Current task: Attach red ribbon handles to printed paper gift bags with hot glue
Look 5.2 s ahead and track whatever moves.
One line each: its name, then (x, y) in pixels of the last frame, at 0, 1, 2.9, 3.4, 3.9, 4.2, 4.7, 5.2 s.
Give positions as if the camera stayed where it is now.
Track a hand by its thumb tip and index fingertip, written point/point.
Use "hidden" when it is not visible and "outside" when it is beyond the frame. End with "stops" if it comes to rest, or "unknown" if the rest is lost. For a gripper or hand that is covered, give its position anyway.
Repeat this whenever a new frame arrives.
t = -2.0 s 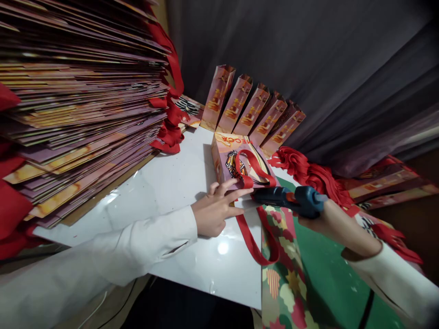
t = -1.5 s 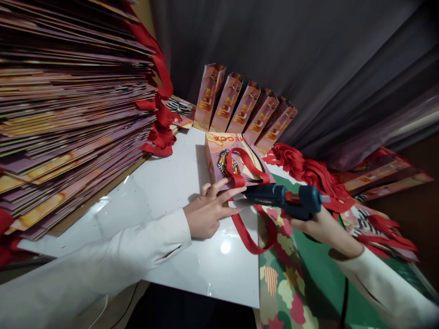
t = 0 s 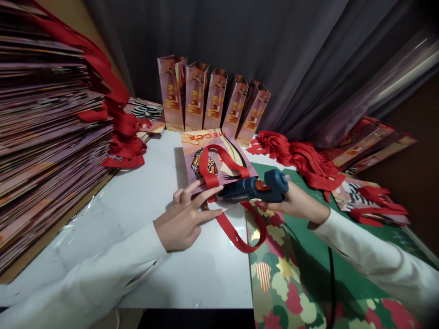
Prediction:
blue hot glue gun: (259, 188) hidden (270, 203) (281, 197) (299, 206) (269, 219) (313, 204) (319, 219)
left hand: (193, 223)/(224, 212) (197, 228)/(221, 215) (196, 228)/(221, 215) (197, 227)/(221, 216) (196, 226)/(222, 214) (195, 226)/(222, 214) (199, 223)/(221, 214) (207, 214)/(223, 207)

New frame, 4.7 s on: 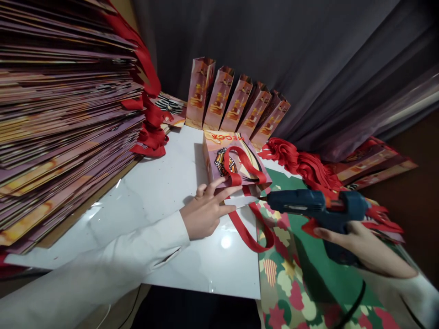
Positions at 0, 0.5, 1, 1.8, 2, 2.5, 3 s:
blue hot glue gun: (324, 210) (323, 226) (327, 228) stops
left hand: (215, 216)/(235, 210) (223, 208)/(238, 203) (226, 206)/(243, 201) (215, 197)/(232, 193) (216, 197)/(227, 196) stops
right hand: (315, 229)/(327, 224) (315, 228)/(327, 235) (268, 231)/(263, 207) (255, 230)/(249, 211) (253, 227)/(247, 210) (228, 235)/(224, 217) (223, 232)/(223, 206)

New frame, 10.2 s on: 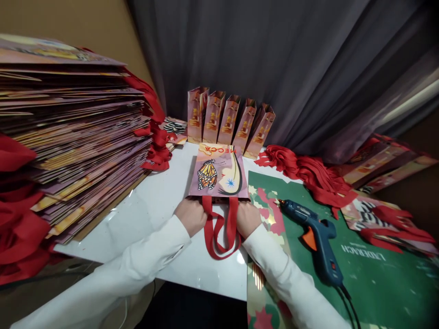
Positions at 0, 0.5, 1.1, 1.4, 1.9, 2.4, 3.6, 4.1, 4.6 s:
butterfly gift bag with red ribbon handles: (218, 174) (216, 168) (218, 167) (218, 169) (227, 169) (224, 170) (227, 177) (222, 172) (225, 173)
left hand: (204, 208)/(204, 209) (196, 192)/(195, 202) (210, 194)/(216, 194) (214, 200)/(227, 194) (209, 198)/(205, 208) (206, 194)/(203, 202) unknown
right hand: (234, 207)/(234, 210) (238, 198)/(235, 202) (236, 195)/(232, 195) (228, 201)/(224, 203) (248, 197)/(242, 205) (246, 197)/(241, 199) (231, 206)/(228, 207) (240, 202)/(239, 209) (245, 201)/(242, 206)

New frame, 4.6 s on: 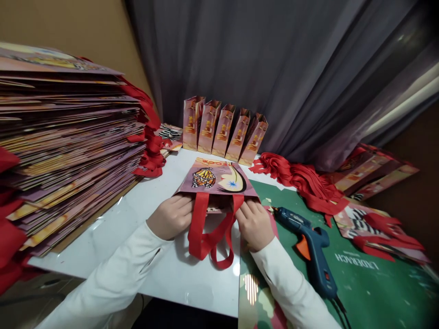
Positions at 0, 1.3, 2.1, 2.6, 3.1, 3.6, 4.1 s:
butterfly gift bag with red ribbon handles: (218, 180) (219, 181) (218, 182) (221, 187) (223, 184) (222, 189) (222, 191)
left hand: (199, 210)/(203, 211) (209, 219)/(210, 213) (204, 214)/(206, 216) (213, 218)/(219, 214) (201, 213)/(204, 215) (196, 222)/(196, 225) (194, 231)/(195, 235)
right hand: (237, 209)/(234, 214) (231, 220)/(221, 219) (233, 220)/(225, 223) (228, 220)/(228, 233) (240, 217)/(237, 224) (242, 222)/(236, 221) (243, 228)/(238, 230)

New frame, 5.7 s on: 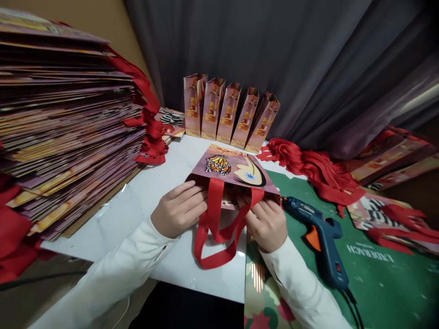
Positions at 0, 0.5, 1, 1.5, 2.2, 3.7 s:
butterfly gift bag with red ribbon handles: (233, 171) (227, 172) (224, 178) (223, 171) (234, 174) (233, 174)
left hand: (204, 207)/(208, 207) (216, 207)/(224, 201) (216, 210)/(221, 207) (200, 204)/(198, 210) (187, 205)/(199, 210) (201, 201)/(210, 204)
right hand: (247, 208)/(241, 212) (238, 211)/(232, 211) (229, 215)/(225, 212) (247, 207)/(243, 210) (265, 211)/(261, 216) (250, 205)/(239, 206)

